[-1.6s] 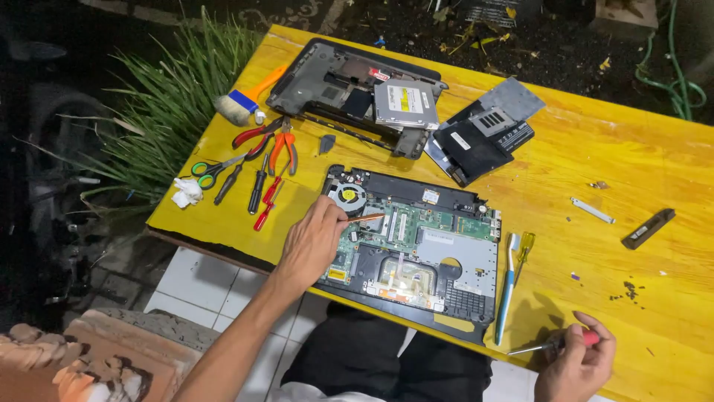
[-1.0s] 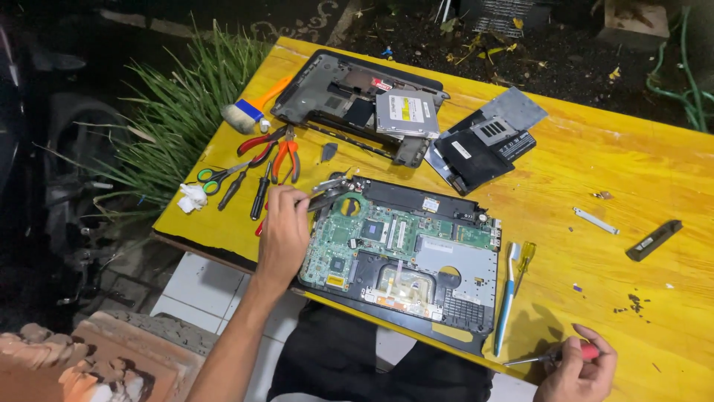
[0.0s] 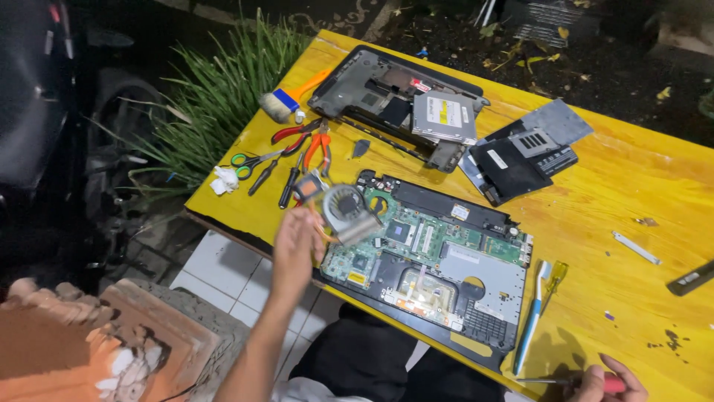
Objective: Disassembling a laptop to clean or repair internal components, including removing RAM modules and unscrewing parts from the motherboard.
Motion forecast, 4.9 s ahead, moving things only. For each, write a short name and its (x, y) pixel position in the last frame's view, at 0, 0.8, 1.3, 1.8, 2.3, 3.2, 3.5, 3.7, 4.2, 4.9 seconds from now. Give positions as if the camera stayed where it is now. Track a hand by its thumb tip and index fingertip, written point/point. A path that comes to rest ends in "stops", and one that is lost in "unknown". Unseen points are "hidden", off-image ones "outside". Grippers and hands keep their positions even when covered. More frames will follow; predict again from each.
cooling fan with copper heat pipe: (339, 208) (430, 200) (535, 152) (531, 154) (523, 160) stops
screwdriver with red and black handle: (582, 383) (578, 377) (575, 374) (575, 374) (575, 375) (577, 346) (565, 335) (558, 332) (547, 327) (539, 325)
blue and white toothbrush: (533, 316) (533, 316) (533, 316) (533, 316) (533, 316) (533, 316) (533, 316) (533, 316) (532, 311) (431, 270)
left hand: (311, 219)/(319, 224) (410, 183)/(417, 188) (510, 151)/(516, 160) (513, 162)/(508, 167) (510, 197)/(520, 201) (428, 180)/(420, 182) (427, 187)/(421, 191) (426, 191)/(417, 194) (424, 192)/(416, 196) (421, 189)/(410, 196)
right hand: (597, 367)/(609, 359) (595, 366)/(604, 357) (592, 361)/(601, 356) (593, 362)/(602, 357) (591, 363)/(597, 363) (584, 342)/(599, 361) (560, 331)/(567, 345) (553, 330)/(561, 345) (516, 333)/(536, 338) (443, 309)/(440, 270)

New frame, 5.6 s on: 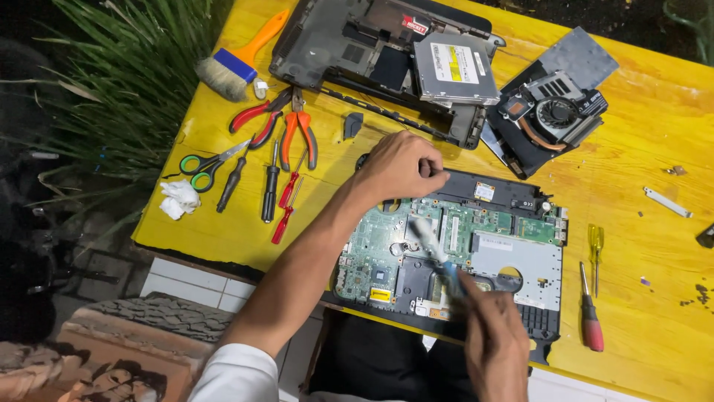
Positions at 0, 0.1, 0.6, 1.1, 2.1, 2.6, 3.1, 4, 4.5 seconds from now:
blue and white toothbrush: (448, 269) (450, 270) (455, 272) (450, 274) (522, 273) (526, 273) (545, 278) (588, 302) (614, 321)
left hand: (443, 175)/(430, 185) (444, 175)/(433, 185) (443, 174)/(433, 184) (443, 174)/(429, 185) (422, 237)/(425, 202) (422, 225)/(428, 198) (420, 212)/(431, 191) (423, 236)/(425, 199) (432, 237)/(433, 206)
right hand: (473, 310)/(465, 274) (470, 308)/(466, 273) (469, 313)/(468, 275) (464, 315)/(459, 276) (536, 308)/(533, 281) (541, 309)/(538, 282) (556, 312)/(556, 286) (600, 332)/(589, 317) (626, 353)/(610, 342)

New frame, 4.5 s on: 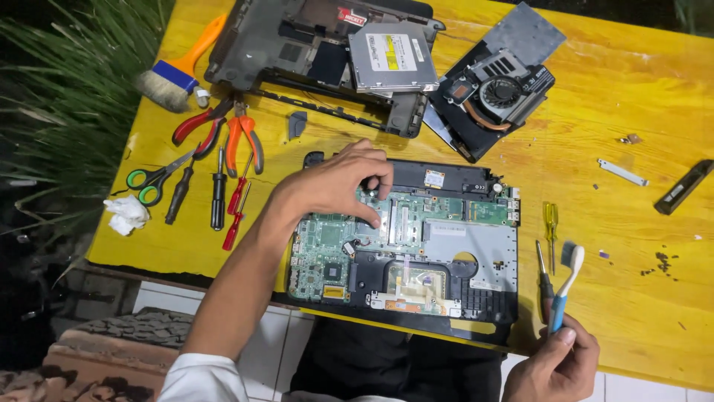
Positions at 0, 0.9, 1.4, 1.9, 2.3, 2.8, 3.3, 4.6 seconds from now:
blue and white toothbrush: (561, 299) (496, 276) (493, 287) stops
left hand: (378, 231)/(375, 200) (413, 206)/(410, 192) (411, 204)/(403, 198) (411, 201)/(400, 199) (406, 193)/(399, 194) (418, 202)/(417, 194) (417, 201)/(407, 192) (401, 259)/(405, 201)
right hand: (572, 331)/(560, 320) (504, 301)/(518, 293) (432, 279)/(437, 260) (414, 271)/(404, 248) (418, 276)/(408, 259) (425, 274)/(414, 247) (421, 274)/(414, 249) (436, 271)/(434, 253)

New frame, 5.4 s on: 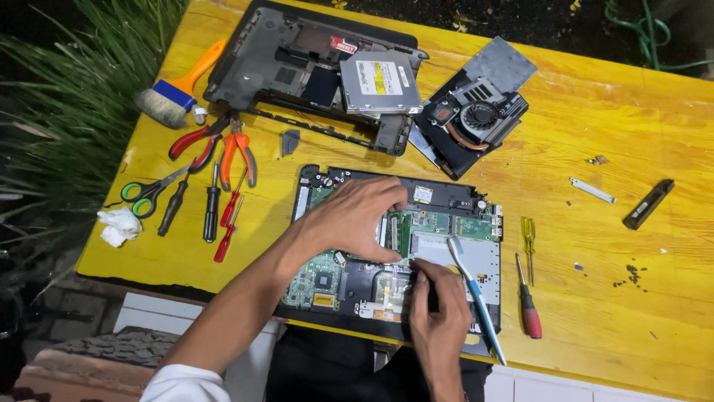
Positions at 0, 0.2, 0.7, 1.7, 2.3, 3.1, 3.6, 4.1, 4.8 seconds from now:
green RAM module: (394, 233) (394, 232) (401, 228) (389, 187) (389, 187) (379, 191) (360, 186) stops
green RAM module: (405, 236) (405, 236) (405, 236) (405, 236) (405, 236) (405, 236) (402, 236) (412, 217) (384, 186)
left hand: (395, 261)/(397, 213) (398, 261)/(397, 213) (407, 257)/(406, 210) (396, 209)/(399, 162) (378, 202)/(405, 179) (388, 194)/(408, 179) (401, 270)/(402, 218) (416, 240)/(422, 190) (391, 212)/(393, 163)
right hand: (422, 279)/(417, 263) (422, 279)/(416, 264) (424, 278)/(417, 263) (419, 279)/(412, 265) (417, 279)/(410, 265) (516, 286)/(530, 296) (652, 340)/(602, 342) (461, 316)/(454, 322) (417, 287)/(420, 272)

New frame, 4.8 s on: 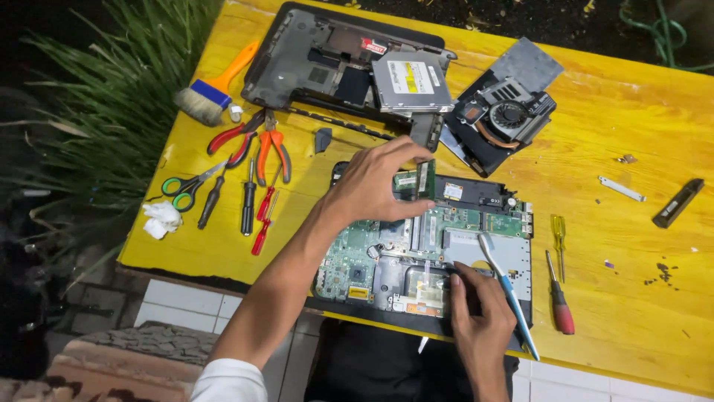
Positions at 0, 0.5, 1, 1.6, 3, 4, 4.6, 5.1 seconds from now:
left hand: (433, 206)/(434, 159) (431, 203)/(431, 165) (427, 209)/(441, 164) (440, 211)/(439, 171) (442, 189)/(411, 159) (422, 187)/(417, 173) (422, 190)/(418, 165) (418, 186)/(417, 172)

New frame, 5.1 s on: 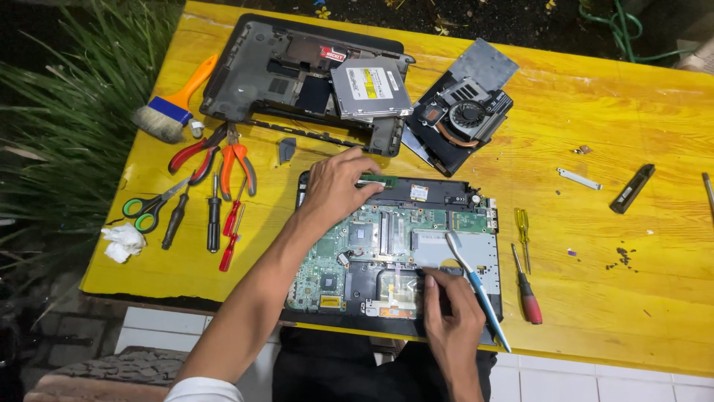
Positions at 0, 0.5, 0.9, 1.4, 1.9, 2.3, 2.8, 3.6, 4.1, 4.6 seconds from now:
left hand: (382, 189)/(380, 176) (381, 186)/(380, 170) (381, 188)/(381, 165) (381, 190)/(382, 167) (389, 176)/(381, 172) (375, 174)/(380, 184) (386, 195)/(382, 186) (390, 187)/(385, 171) (386, 181)/(384, 165) (379, 176)/(380, 161)
right hand: (430, 282)/(424, 271) (430, 284)/(424, 272) (430, 282)/(423, 272) (431, 284)/(423, 274) (428, 286)/(424, 273) (428, 285)/(424, 273) (428, 285)/(423, 274) (533, 284)/(551, 284) (515, 273)/(528, 269) (521, 279)/(526, 280)

